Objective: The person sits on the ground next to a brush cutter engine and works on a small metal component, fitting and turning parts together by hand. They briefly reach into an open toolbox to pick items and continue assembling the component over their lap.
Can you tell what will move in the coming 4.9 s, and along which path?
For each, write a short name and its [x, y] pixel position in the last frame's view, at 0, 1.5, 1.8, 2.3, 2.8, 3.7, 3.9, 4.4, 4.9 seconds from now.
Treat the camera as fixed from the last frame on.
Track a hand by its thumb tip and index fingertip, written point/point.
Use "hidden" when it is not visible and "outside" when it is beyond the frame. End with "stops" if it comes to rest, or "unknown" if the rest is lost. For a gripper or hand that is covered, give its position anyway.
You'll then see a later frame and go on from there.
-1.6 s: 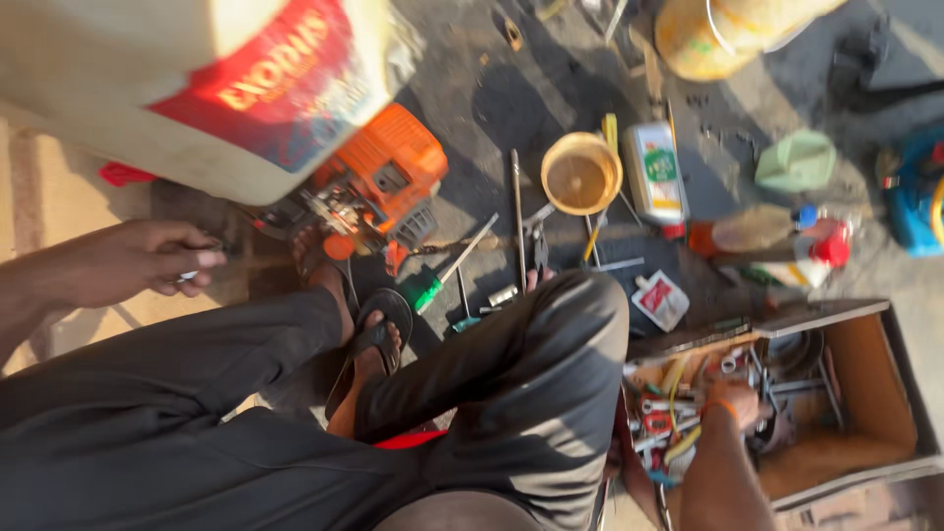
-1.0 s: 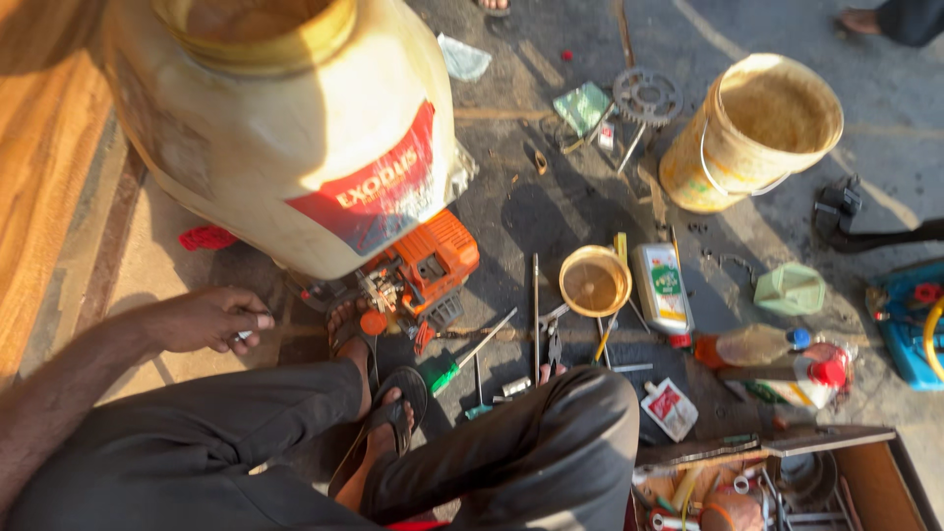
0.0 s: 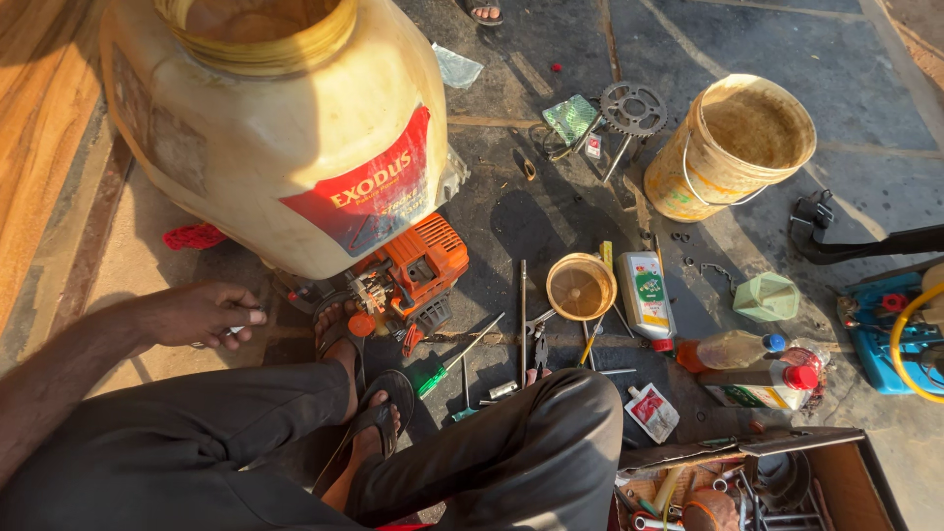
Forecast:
small spark plug: [239, 326] [322, 295] [364, 283] [298, 293] [303, 374] [99, 274] [330, 281] [425, 319] [423, 357]
thin metal blade tool: hidden [715, 481] [692, 467] hidden hidden hidden [637, 251] [480, 331] [456, 363]
left hand: [267, 313]/[257, 322] [343, 287]/[343, 292] [377, 283]/[379, 286] [308, 284]/[322, 288] [299, 388]/[311, 394] [93, 271]/[114, 257] [314, 292]/[337, 271] [420, 325]/[438, 310] [418, 365]/[436, 347]
right hand: [706, 484]/[718, 493] [729, 482]/[725, 464] [707, 460]/[703, 451] [651, 410]/[647, 399] [544, 413]/[537, 405] [753, 325]/[731, 315] [668, 277]/[640, 275] [494, 339]/[483, 334] [468, 368]/[462, 371]

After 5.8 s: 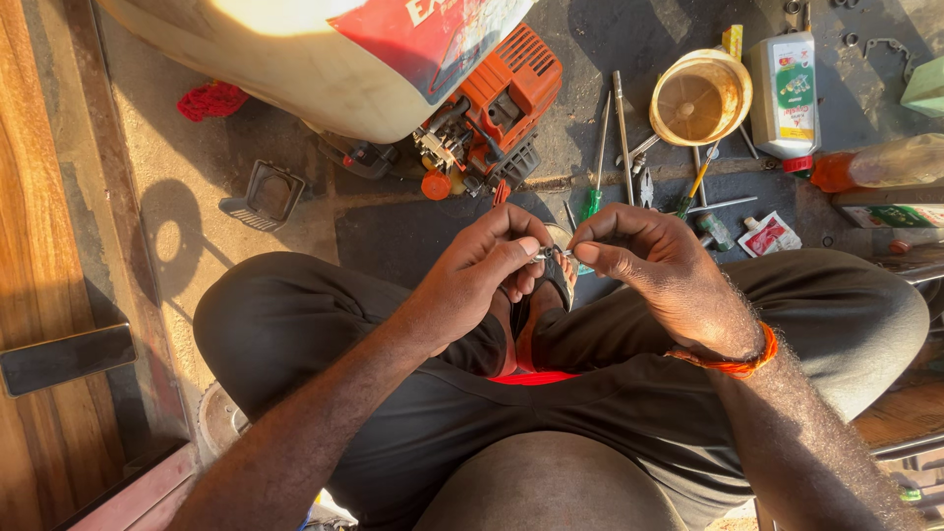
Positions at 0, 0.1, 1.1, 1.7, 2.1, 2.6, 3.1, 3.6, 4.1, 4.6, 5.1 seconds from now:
small spark plug: [541, 254] [540, 257] [542, 266] [542, 261] [543, 252] [540, 248] [542, 248] [543, 240] [542, 237] [530, 222] [533, 237]
thin metal blade tool: [568, 254] [567, 256] [559, 265] [558, 261] [582, 247] [582, 247] [579, 248] [585, 248] [578, 245] [609, 220] [597, 220]
left hand: [530, 241]/[544, 249] [528, 241]/[542, 251] [534, 250]/[542, 261] [532, 249]/[543, 254] [527, 243]/[540, 247] [528, 241]/[548, 249] [529, 243]/[543, 241] [521, 236]/[539, 236] [522, 232]/[541, 234] [517, 225]/[540, 215] [536, 250]/[542, 226]
right hand: [590, 253]/[578, 254] [586, 256]/[577, 258] [567, 266]/[566, 271] [569, 263]/[564, 265] [569, 262]/[569, 251] [564, 261]/[570, 241] [557, 266]/[565, 246] [564, 259]/[570, 237] [559, 263]/[562, 241] [599, 226]/[602, 210] [594, 233]/[583, 214]

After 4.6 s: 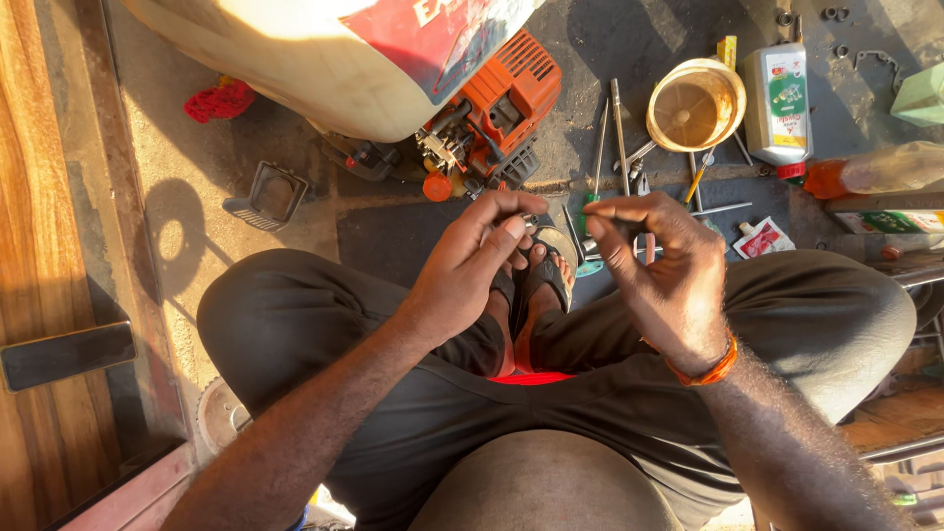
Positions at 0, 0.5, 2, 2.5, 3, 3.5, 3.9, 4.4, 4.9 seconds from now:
small spark plug: [528, 223] [531, 237] [534, 250] [532, 259] [529, 250] stops
thin metal blade tool: [605, 221] [593, 221] [559, 246] [571, 255] [579, 240] [565, 241] [571, 232] [561, 239] [557, 243]
left hand: [515, 225]/[538, 216] [533, 250]/[540, 226] [538, 263]/[542, 241] [534, 276]/[539, 256] [536, 265]/[537, 241] [537, 268]/[535, 240] [536, 262]/[545, 231] [538, 263]/[539, 234] [541, 264]/[535, 235]
right hand: [595, 227]/[598, 211] [590, 234]/[580, 215] [568, 256]/[563, 246] [563, 266]/[560, 253] [576, 256]/[575, 241] [566, 255]/[567, 241] [576, 240]/[573, 231] [567, 250]/[567, 238] [561, 252]/[562, 240]

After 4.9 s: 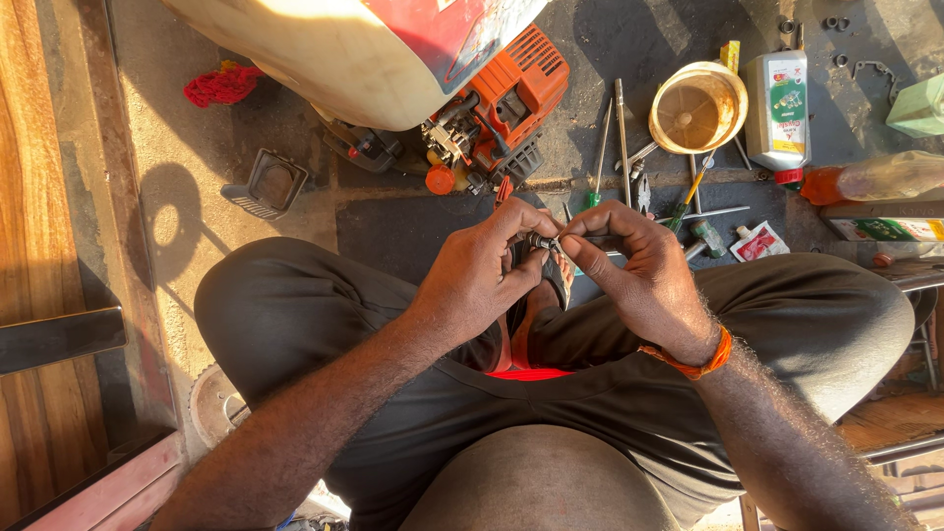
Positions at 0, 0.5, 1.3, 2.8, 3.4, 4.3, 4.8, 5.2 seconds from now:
left hand: [548, 260]/[544, 230] [542, 255]/[542, 229] [541, 264]/[530, 251] [552, 264]/[550, 215] stops
right hand: [569, 248]/[569, 236] [578, 243]/[576, 237] [583, 234]/[583, 234] [578, 244]/[574, 246] [577, 247]/[572, 247] [577, 249]/[573, 246] [584, 243]/[579, 241] [577, 250]/[574, 244]

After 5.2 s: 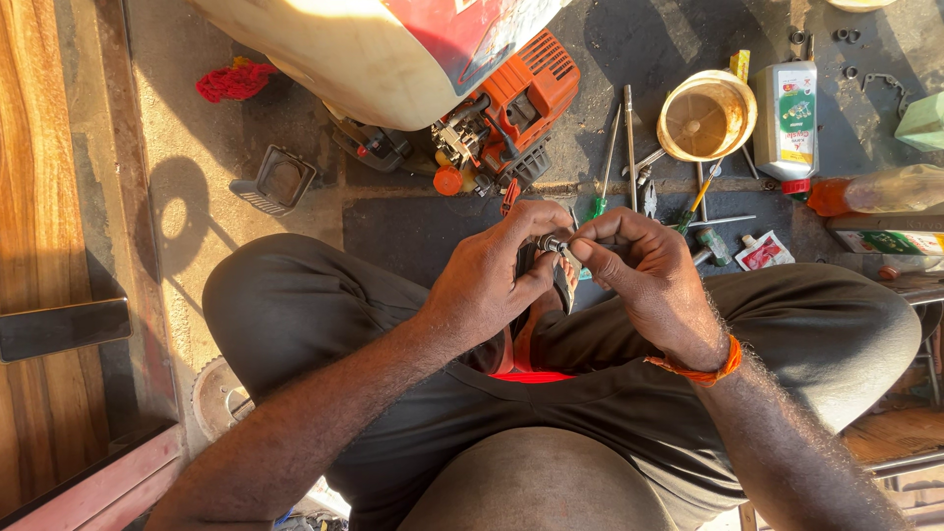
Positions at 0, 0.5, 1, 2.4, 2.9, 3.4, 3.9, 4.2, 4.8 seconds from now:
small spark plug: [552, 245] [552, 248] [554, 248] hidden hidden hidden hidden hidden [656, 65]
thin metal blade tool: [571, 242] [572, 243] [580, 235] [621, 199] hidden hidden hidden hidden hidden
left hand: [555, 262]/[557, 216] [555, 264]/[563, 218] [558, 268]/[567, 220] [520, 218]/[503, 199] [280, 228]/[237, 195] [247, 287]/[232, 269] [283, 258]/[272, 236] [281, 256]/[270, 237] [297, 264]/[269, 240]
right hand: [581, 250]/[578, 245] [585, 254]/[581, 246] [595, 243]/[591, 235] [634, 207]/[627, 206] [630, 140]/[625, 131] [535, 122]/[544, 74] [536, 108]/[528, 75] [549, 108]/[536, 94] [639, 59]/[643, 61]

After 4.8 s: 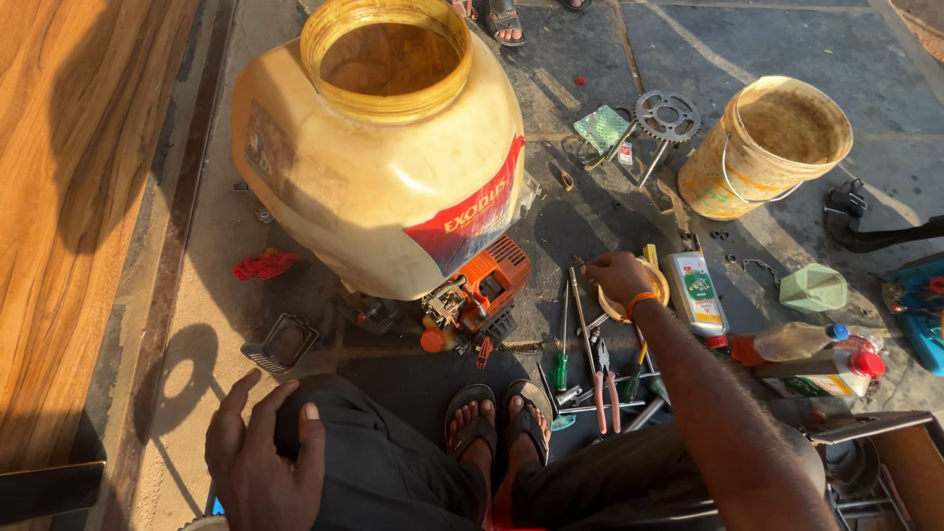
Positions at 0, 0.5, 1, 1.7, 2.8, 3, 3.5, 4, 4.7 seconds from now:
small spark plug: [581, 264] [520, 351] [479, 364] [505, 388] [513, 396] stops
left hand: [311, 411]/[292, 391] [523, 379]/[511, 323] [480, 368]/[492, 346] [507, 403]/[507, 379] [513, 406]/[520, 386] [512, 406]/[519, 386] [513, 404]/[522, 386] [514, 407]/[521, 387] [506, 404]/[513, 386]
right hand: [568, 260]/[572, 261] [541, 368]/[531, 350] [549, 368]/[536, 347] [547, 393]/[531, 377] [538, 401]/[532, 397] [538, 403]/[531, 400] [540, 401]/[531, 403] [536, 401]/[528, 401] [534, 396]/[524, 398]

